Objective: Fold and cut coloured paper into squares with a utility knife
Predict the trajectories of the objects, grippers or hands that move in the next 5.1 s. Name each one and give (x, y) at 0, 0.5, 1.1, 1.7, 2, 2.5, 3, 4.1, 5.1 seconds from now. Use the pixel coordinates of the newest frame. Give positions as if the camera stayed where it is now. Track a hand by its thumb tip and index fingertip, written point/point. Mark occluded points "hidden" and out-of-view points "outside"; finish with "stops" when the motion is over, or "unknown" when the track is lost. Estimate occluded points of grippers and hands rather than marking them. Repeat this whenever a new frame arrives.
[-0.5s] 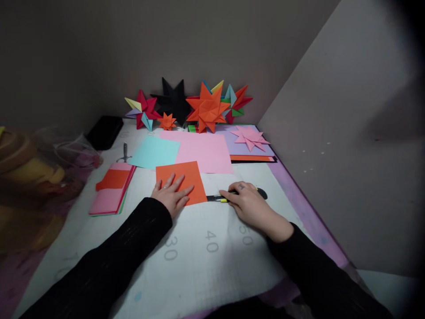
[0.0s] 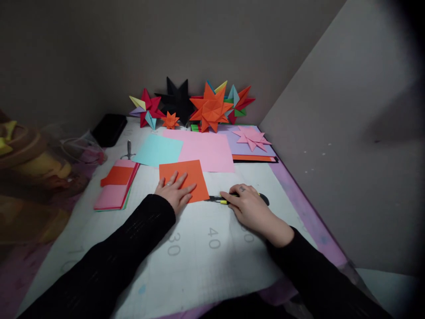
black and yellow utility knife: (236, 199) (236, 197) (235, 198) (231, 199) (230, 199) (229, 201) (227, 208) (226, 210) (224, 210)
left hand: (190, 195)/(194, 185) (183, 194)/(191, 185) (182, 197)/(188, 185) (178, 195)/(188, 185) (178, 195)/(187, 185) unknown
right hand: (231, 201)/(220, 194) (233, 199)/(222, 192) (233, 199)/(221, 192) (228, 201)/(217, 194) (228, 202)/(216, 194) (225, 204)/(213, 196) (228, 216)/(219, 197) (233, 216)/(221, 203) (233, 216)/(219, 204)

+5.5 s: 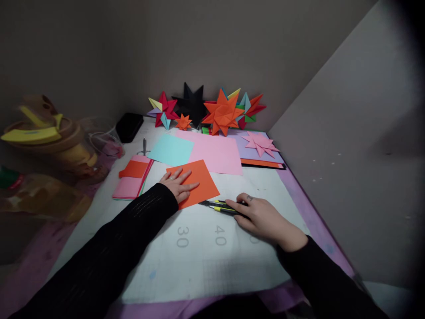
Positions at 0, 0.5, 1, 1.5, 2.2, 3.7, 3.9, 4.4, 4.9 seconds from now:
black and yellow utility knife: (230, 208) (229, 209) (228, 210) (225, 211) (218, 219) (234, 208) (226, 211) (220, 212) (218, 212)
right hand: (239, 215)/(226, 201) (238, 215)/(225, 201) (237, 216)/(224, 202) (235, 216)/(222, 203) (233, 223)/(218, 210) (244, 213)/(231, 200) (236, 217)/(223, 203) (228, 218)/(215, 205) (228, 218)/(215, 205)

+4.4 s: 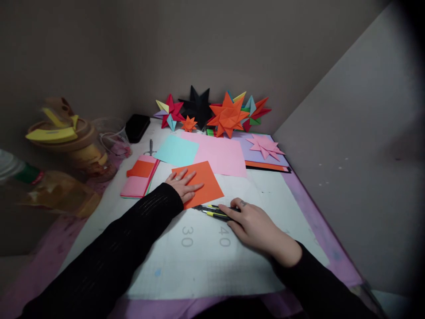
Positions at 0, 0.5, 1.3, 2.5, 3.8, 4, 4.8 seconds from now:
black and yellow utility knife: (224, 214) (223, 213) (219, 214) (279, 195) (287, 201) stops
right hand: (233, 220)/(220, 206) (233, 219)/(219, 206) (230, 220)/(216, 207) (279, 198)/(275, 185) (224, 183)/(221, 182) (228, 178)/(228, 176) (217, 183)/(215, 182)

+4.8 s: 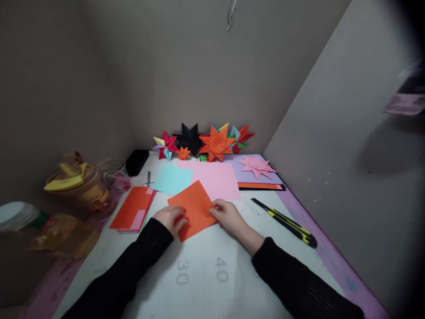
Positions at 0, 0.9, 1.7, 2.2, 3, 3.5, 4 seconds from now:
orange paper squares: (193, 210) (199, 207) (204, 206) (232, 181) (198, 206) (203, 207) (205, 212)
left hand: (183, 219)/(183, 213) (186, 215)/(180, 213) (187, 207)/(186, 200) (174, 167)/(171, 166) (191, 204)/(186, 200) (197, 218)/(196, 207) (199, 220)/(197, 214)
right hand: (211, 210)/(209, 209) (216, 211)/(213, 203) (221, 205)/(224, 207) (243, 191)/(242, 191) (217, 211)/(216, 194) (219, 209)/(216, 199) (218, 212)/(217, 207)

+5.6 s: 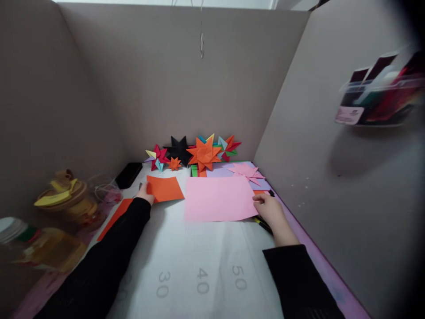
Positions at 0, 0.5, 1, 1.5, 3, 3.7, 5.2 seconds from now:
pink paper sheet: (220, 198) (223, 196) (220, 196) (219, 196) (196, 199) (188, 201) (162, 233)
left hand: (156, 195)/(148, 183) (189, 220)/(188, 206) (192, 227)/(194, 216) (192, 227)/(194, 216) (190, 216)/(187, 215) (203, 219)/(200, 219) (178, 227)/(182, 213)
right hand: (256, 203)/(253, 199) (255, 203)/(255, 196) (256, 201)/(257, 195) (252, 202)/(255, 195) (231, 202)/(231, 193) (236, 212)/(236, 213) (200, 259)/(191, 219)

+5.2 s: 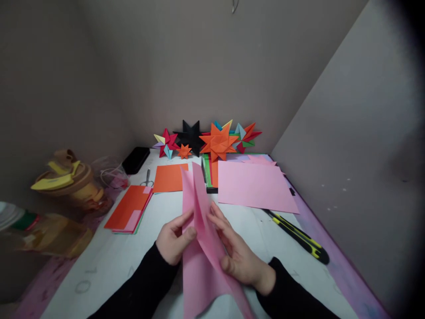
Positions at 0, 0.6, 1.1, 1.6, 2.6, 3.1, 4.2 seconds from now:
pink paper sheet: (195, 253) (188, 226) (190, 230) (212, 236) (203, 205) (206, 202) (211, 221)
pink paper sheet: (214, 239) (238, 196) (254, 185) stops
left hand: (196, 225)/(197, 207) (178, 206)/(174, 218) (178, 207)/(177, 217) (183, 213)/(183, 207) (178, 223)/(180, 222) (173, 205)/(181, 206) (182, 209)/(178, 198)
right hand: (225, 267)/(209, 216) (256, 197)/(261, 202) (253, 198)/(257, 201) (253, 194)/(243, 198) (237, 206)/(239, 212) (235, 208)/(240, 213) (237, 207)/(247, 215)

